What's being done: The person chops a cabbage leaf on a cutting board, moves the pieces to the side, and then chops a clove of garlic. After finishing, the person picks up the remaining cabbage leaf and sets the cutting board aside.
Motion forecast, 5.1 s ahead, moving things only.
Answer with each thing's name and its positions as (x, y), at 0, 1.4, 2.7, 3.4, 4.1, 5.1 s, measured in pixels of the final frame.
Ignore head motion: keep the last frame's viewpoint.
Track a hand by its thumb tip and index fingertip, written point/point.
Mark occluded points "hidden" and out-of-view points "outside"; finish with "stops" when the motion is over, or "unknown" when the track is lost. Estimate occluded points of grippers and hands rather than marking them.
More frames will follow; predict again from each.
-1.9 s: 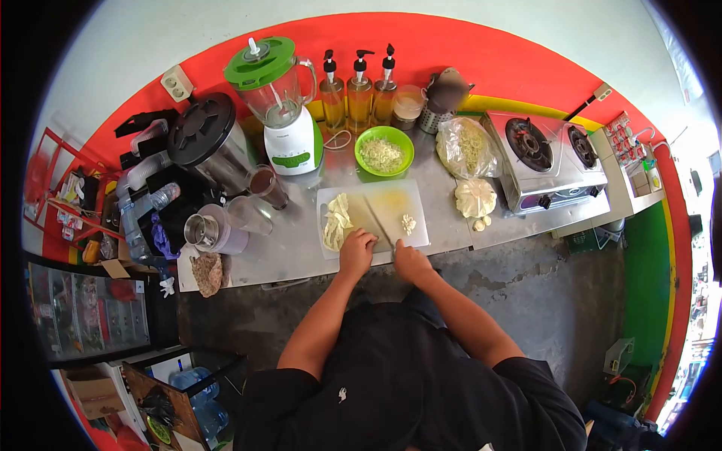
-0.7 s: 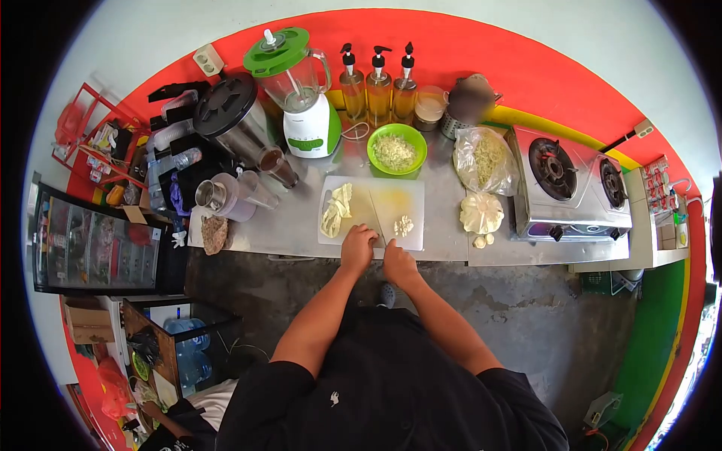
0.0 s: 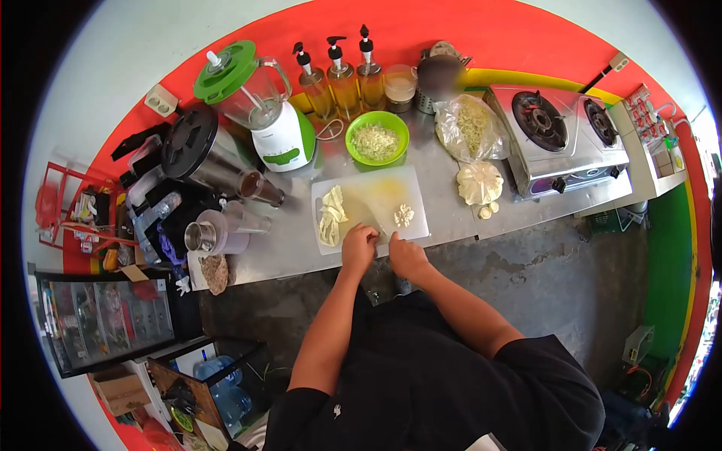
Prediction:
kitchen knife: (378, 223) (377, 220) (379, 222) (381, 222) (402, 218) (419, 232)
left hand: (377, 236)/(375, 235) (378, 238)/(377, 239) (377, 235)/(378, 233) (374, 242)/(377, 231) (383, 243)/(387, 237) (384, 224)/(385, 217)
right hand: (397, 253)/(400, 244) (397, 250)/(401, 242) (395, 255)/(400, 244) (396, 253)/(401, 245) (413, 255)/(419, 241) (429, 272)/(434, 257)

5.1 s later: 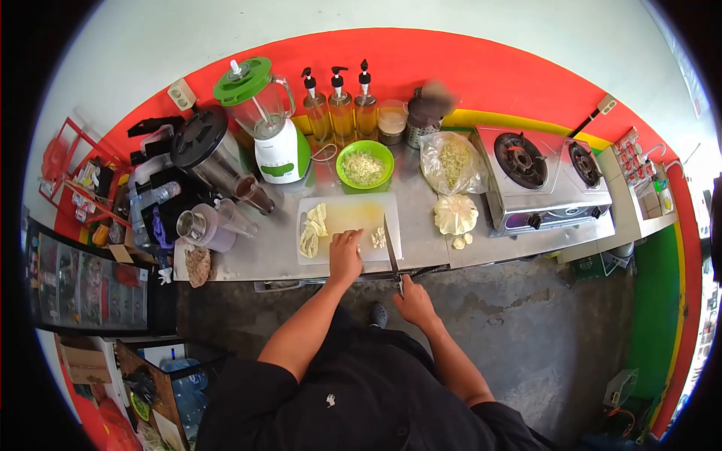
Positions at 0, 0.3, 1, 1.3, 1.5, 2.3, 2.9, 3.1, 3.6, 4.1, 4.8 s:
kitchen knife: (391, 253) (367, 252) (368, 242) (377, 238) (383, 237) (371, 244) (360, 236) (357, 235) stops
small cabbage leaf piece: (359, 249) (355, 250) (345, 253) hidden hidden hidden (355, 247) (357, 245) (355, 245) (353, 244) hidden
left hand: (360, 242)/(362, 235) (351, 252)/(351, 242) (347, 254)/(345, 248) (367, 264)/(369, 259) (370, 265)/(371, 259) (347, 247)/(343, 236) (353, 246)/(354, 242) (354, 243)/(355, 241) (352, 245)/(355, 243) (350, 244)/(351, 245) (347, 241)/(347, 240)
right hand: (397, 292)/(404, 278) (376, 283)/(382, 271) (377, 275)/(383, 268) (383, 268)/(391, 263) (388, 268)/(395, 263) (378, 275)/(384, 269) (365, 262)/(373, 259) (361, 262)/(369, 259) stops

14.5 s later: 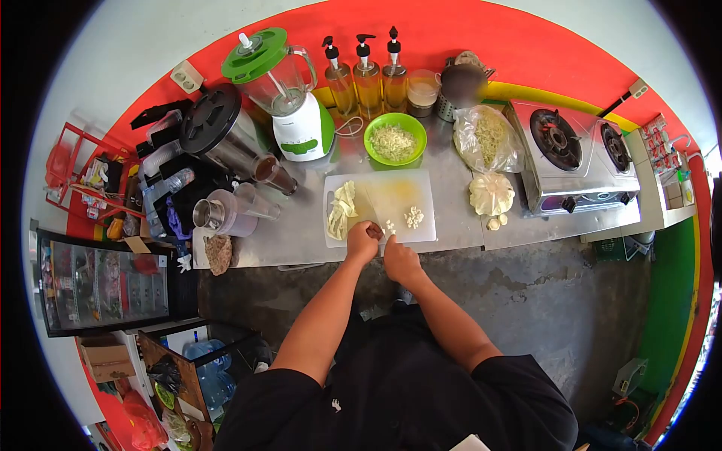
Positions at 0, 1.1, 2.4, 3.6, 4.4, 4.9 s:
kitchen knife: (378, 220) (376, 219) (374, 217) (397, 211) (398, 213) (384, 222)
left hand: (378, 232)/(378, 231) (375, 232)/(376, 231) (374, 232)/(373, 229) (364, 238)/(364, 235) (345, 208)/(344, 201) (334, 208)/(334, 203)
right hand: (390, 252)/(395, 244) (386, 251)/(393, 242) (381, 251)/(390, 241) (404, 238)/(414, 238) (397, 243)/(406, 244) (390, 246)/(399, 251)

